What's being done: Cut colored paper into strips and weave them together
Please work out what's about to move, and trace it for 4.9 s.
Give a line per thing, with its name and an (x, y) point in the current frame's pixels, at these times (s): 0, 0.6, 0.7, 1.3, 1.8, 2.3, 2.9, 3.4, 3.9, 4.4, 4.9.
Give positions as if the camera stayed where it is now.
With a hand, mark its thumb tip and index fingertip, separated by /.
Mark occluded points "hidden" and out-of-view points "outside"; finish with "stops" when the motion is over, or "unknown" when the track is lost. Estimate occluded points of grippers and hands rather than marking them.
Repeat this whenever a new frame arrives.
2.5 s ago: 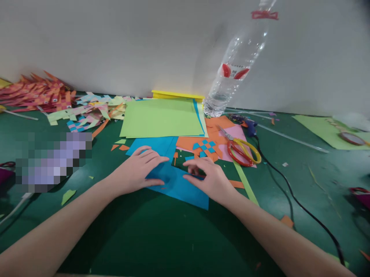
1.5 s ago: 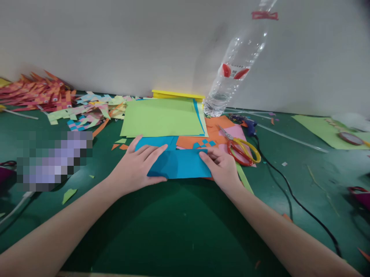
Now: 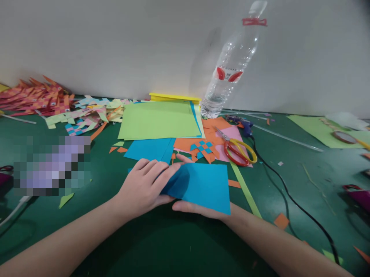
blue paper strip: (191, 185) (187, 166) (187, 164) (197, 160) (205, 149) (212, 150) (211, 149) (213, 150) (220, 158) (219, 159) (215, 162)
left hand: (178, 191)/(178, 166) (170, 179)/(173, 154) (170, 177)/(171, 155) (176, 181)/(173, 156) (173, 178)/(172, 162) (178, 182)/(175, 180) (176, 182)/(172, 192) (176, 181)/(173, 193) (181, 190)/(182, 194) (177, 187)/(174, 196) (175, 187)/(169, 194)
right hand: (174, 207)/(173, 156) (186, 164)/(180, 158) (189, 162)/(182, 161) (182, 172)/(183, 178) (182, 174)/(182, 168) (182, 169)/(186, 173) (182, 169)/(188, 176) (182, 170)/(189, 179) (180, 176)/(186, 186) (181, 172)/(187, 184) (183, 168)/(192, 181)

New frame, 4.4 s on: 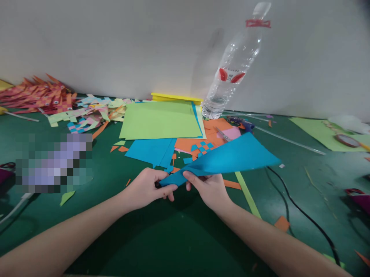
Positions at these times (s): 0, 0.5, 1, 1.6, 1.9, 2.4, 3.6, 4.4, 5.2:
blue paper strip: (220, 160) (216, 163) (210, 162) (211, 160) (213, 161) (211, 162) (207, 161) (207, 165) (211, 173)
left hand: (178, 187)/(174, 195) (176, 187)/(169, 194) (176, 188)/(167, 193) (177, 191)/(170, 195) (177, 190)/(167, 194) (173, 188)/(164, 193) (174, 190)/(163, 194) (174, 202)/(165, 209) (177, 189)/(168, 201)
right hand: (182, 172)/(188, 185) (184, 168)/(192, 181) (184, 168)/(190, 180) (184, 169)/(188, 178) (185, 167)/(189, 176) (188, 163)/(192, 169) (188, 162)/(192, 172) (185, 164)/(190, 176) (183, 168)/(188, 178)

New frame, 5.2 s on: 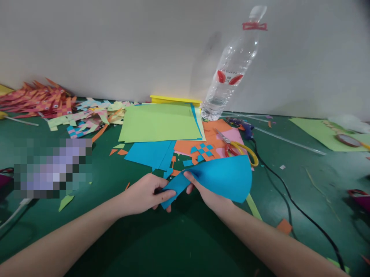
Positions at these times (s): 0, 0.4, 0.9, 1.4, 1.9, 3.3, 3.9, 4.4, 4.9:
blue paper strip: (211, 176) (202, 169) (189, 172) (184, 171) (183, 171) (167, 177) (171, 177) (166, 196) (166, 196)
left hand: (177, 193)/(168, 206) (174, 193)/(164, 207) (169, 194)/(157, 209) (164, 190)/(150, 204) (163, 191)/(152, 200) (143, 186)/(149, 176) (163, 177)/(167, 158) (165, 181)/(169, 174) (166, 183)/(166, 180)
right hand: (182, 171)/(188, 182) (188, 168)/(191, 173) (192, 161)/(197, 173) (199, 154)/(201, 170) (221, 144)/(215, 169) (201, 157)/(201, 153) (185, 185)/(180, 171) (181, 192)/(176, 190) (183, 183)/(180, 179)

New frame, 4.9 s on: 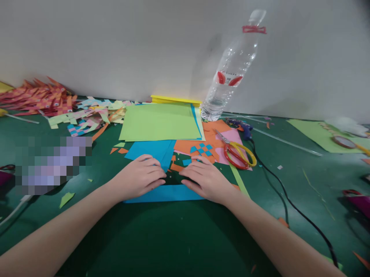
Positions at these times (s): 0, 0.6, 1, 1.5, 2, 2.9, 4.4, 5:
blue paper strip: (165, 193) (165, 193) (164, 193) (170, 188) (171, 191) (160, 187) (164, 179) (162, 180)
red and yellow scissors: (234, 151) (234, 151) (234, 151) (234, 151) (231, 148) (226, 150) (213, 177) (208, 177)
left hand: (166, 181)/(165, 178) (160, 169)/(160, 168) (164, 175)/(169, 171) (172, 187)/(182, 177) (165, 187)/(185, 189) (171, 194)/(183, 179) (163, 177)/(177, 172) (154, 175)/(177, 172)
right hand: (182, 181)/(179, 177) (184, 177)/(181, 170) (178, 196)/(181, 189) (213, 157)/(210, 158) (233, 154)/(234, 150) (230, 160)/(236, 149) (222, 183)/(213, 169) (216, 186)/(208, 172)

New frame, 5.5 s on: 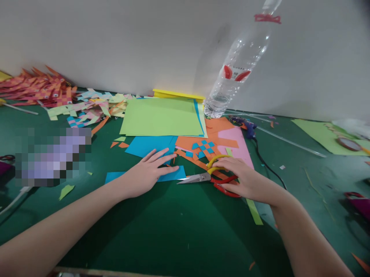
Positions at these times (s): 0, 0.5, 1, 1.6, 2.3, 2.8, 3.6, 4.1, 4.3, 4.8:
red and yellow scissors: (211, 177) (211, 180) (220, 175) (213, 178) (206, 177) (206, 181) (200, 179) (197, 181) (198, 184) (194, 183)
left hand: (153, 171)/(179, 169) (158, 169)/(176, 165) (162, 165)/(172, 159) (161, 167)/(174, 163) (163, 171)/(176, 168) (163, 171)/(176, 168) (162, 171)/(176, 170) (162, 171)/(176, 170) (162, 171)/(176, 170) (166, 170)/(178, 168)
right hand: (220, 185)/(210, 172) (222, 189)/(212, 173) (227, 187)/(221, 168) (221, 190)/(213, 172) (215, 187)/(206, 171) (215, 193)/(206, 174) (211, 190)/(202, 174) (206, 192)/(198, 177) (208, 194)/(197, 178) (204, 193)/(197, 178)

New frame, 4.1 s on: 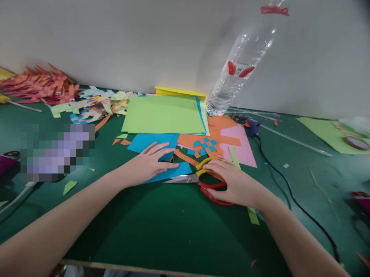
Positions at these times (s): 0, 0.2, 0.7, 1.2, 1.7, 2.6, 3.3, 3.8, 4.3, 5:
red and yellow scissors: (199, 178) (200, 181) (196, 181) (192, 181) (192, 184) (237, 151) (241, 155) (241, 155) (241, 155) (234, 150)
orange paper strip: (191, 160) (191, 160) (191, 160) (191, 160) (191, 160) (191, 160) (202, 170) (208, 152) (210, 103) (200, 120)
left hand: (164, 168)/(178, 167) (164, 168)/(178, 167) (167, 167)/(180, 165) (166, 166)/(178, 166) (166, 167)/(177, 167) (168, 168)/(171, 166) (168, 171)/(171, 166) (171, 170)/(174, 166) (168, 178)/(173, 166) (172, 178)/(177, 165)
right hand: (209, 190)/(200, 174) (210, 191)/(199, 176) (206, 191)/(199, 176) (202, 191)/(194, 176) (202, 194)/(194, 179) (235, 156)/(241, 152) (209, 177)/(208, 175) (223, 157)/(220, 161) (203, 124)/(204, 129) (235, 153)/(238, 147)

